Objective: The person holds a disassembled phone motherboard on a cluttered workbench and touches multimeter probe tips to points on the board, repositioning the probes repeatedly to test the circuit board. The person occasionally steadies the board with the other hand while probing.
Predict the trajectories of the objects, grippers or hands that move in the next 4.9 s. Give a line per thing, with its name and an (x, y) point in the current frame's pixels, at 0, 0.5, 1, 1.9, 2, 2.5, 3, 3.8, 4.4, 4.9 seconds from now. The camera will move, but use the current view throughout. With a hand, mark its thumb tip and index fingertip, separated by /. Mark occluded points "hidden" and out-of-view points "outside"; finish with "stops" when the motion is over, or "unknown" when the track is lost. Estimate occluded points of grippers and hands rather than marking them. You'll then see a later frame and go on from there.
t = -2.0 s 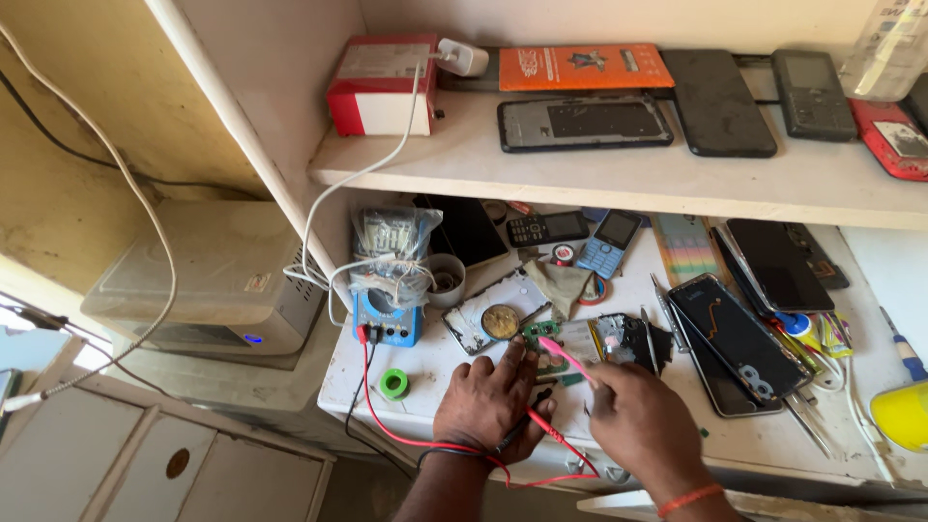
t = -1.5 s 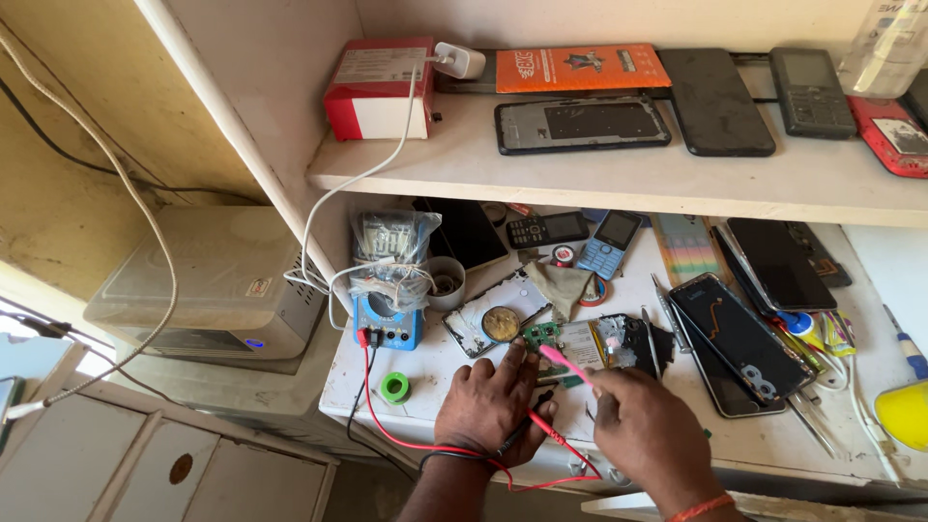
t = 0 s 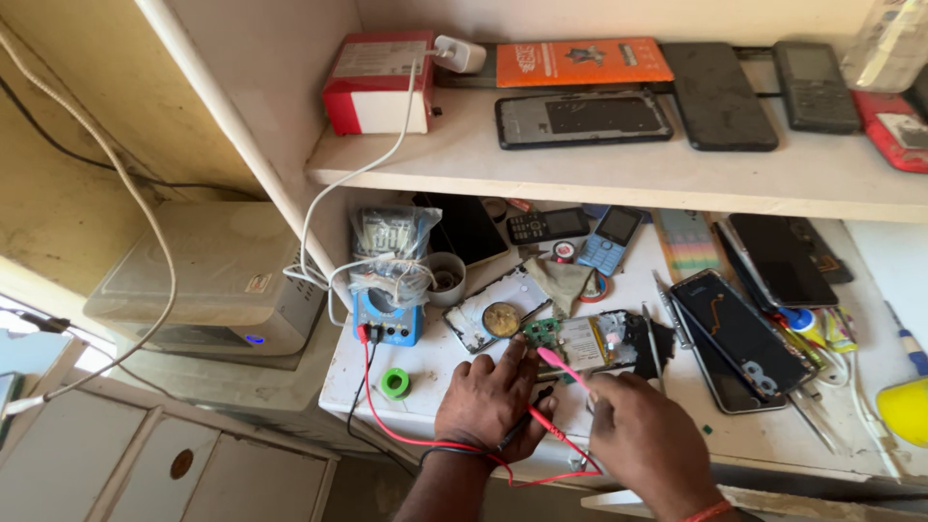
pink toothbrush: (586, 386) (590, 374) (593, 373) (614, 349) (605, 364) (582, 373) (644, 342) (669, 349) stops
red multimeter probe: (539, 418) (542, 418) (540, 417) (541, 418) (541, 417) (542, 418) (538, 418) (534, 405) (566, 426) (567, 428)
black multimeter probe: (521, 423) (523, 423) (522, 422) (524, 422) (523, 422) (523, 422) (520, 422) (515, 445) (525, 421) (519, 416)
left hand: (546, 406)/(530, 353) (547, 406)/(531, 351) (547, 405)/(531, 350) (549, 404)/(532, 352) (548, 404)/(530, 350) (547, 405)/(530, 349) (547, 406)/(528, 351) (518, 391)/(523, 338) (546, 408)/(516, 379) (557, 406)/(518, 390)
right hand: (600, 397)/(585, 372) (600, 390)/(586, 368) (601, 388)/(589, 374) (623, 372)/(616, 350) (618, 382)/(609, 363) (597, 387)/(581, 360) (651, 367)/(647, 332) (547, 443)/(519, 430) (567, 422)/(571, 408) (562, 424)/(543, 383)

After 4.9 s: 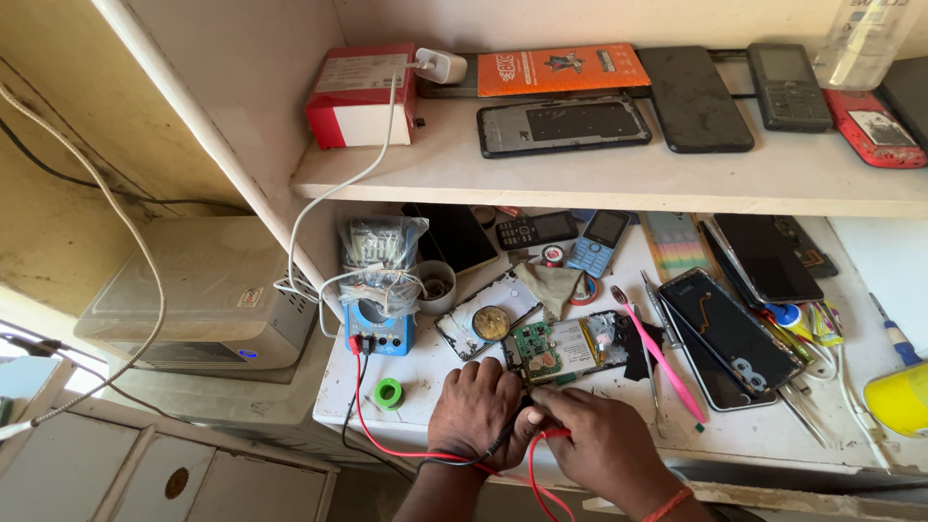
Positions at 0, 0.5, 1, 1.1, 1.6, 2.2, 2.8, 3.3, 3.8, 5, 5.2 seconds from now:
red multimeter probe: (558, 432) (561, 430) (616, 389) (614, 381) (591, 388) (557, 386) (589, 394) stops
left hand: (547, 411)/(509, 396) (544, 413)/(505, 393) (526, 409)/(520, 367) (525, 407)/(521, 363) (529, 406)/(516, 384) (534, 405)/(510, 379) (529, 403)/(518, 378) (536, 408)/(523, 383) stops
right hand: (553, 428)/(533, 388) (553, 420)/(535, 386) (640, 379)/(603, 354) (679, 371)/(604, 355) (582, 387)/(572, 369) (547, 405)/(538, 382) (576, 392)/(571, 378) stops

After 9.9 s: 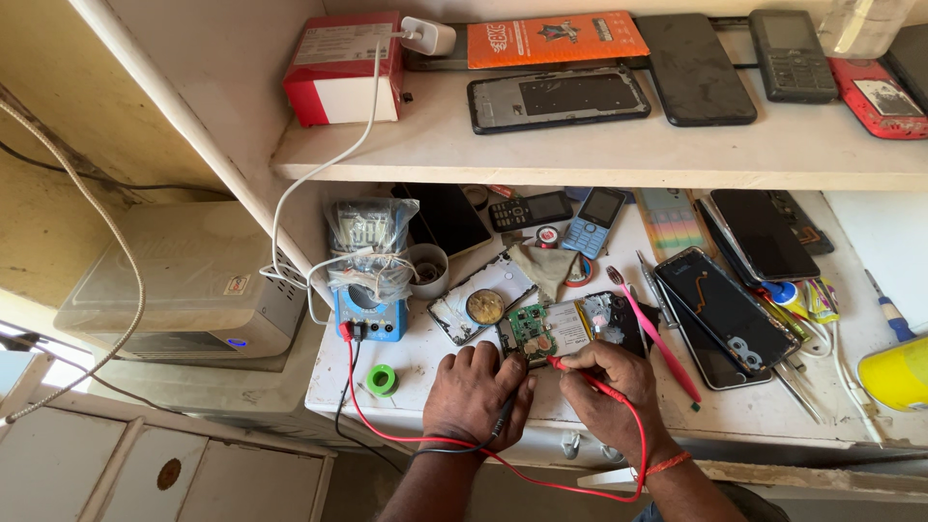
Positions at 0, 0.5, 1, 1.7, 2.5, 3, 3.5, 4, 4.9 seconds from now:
red multimeter probe: (586, 378) (585, 378) (591, 374) (587, 361) (585, 347) (575, 350) stops
left hand: (530, 385)/(517, 370) (529, 384)/(517, 368) (528, 385)/(517, 369) (531, 386)/(515, 363) (532, 384)/(513, 359) (527, 381)/(509, 356) (521, 384)/(509, 356) (523, 382)/(513, 349) (522, 383)/(518, 346)
right hand: (568, 373)/(568, 368) (569, 374)/(569, 368) (575, 367)/(574, 357) (571, 360)/(562, 340) (568, 343)/(566, 334) (560, 350)/(555, 336) stops

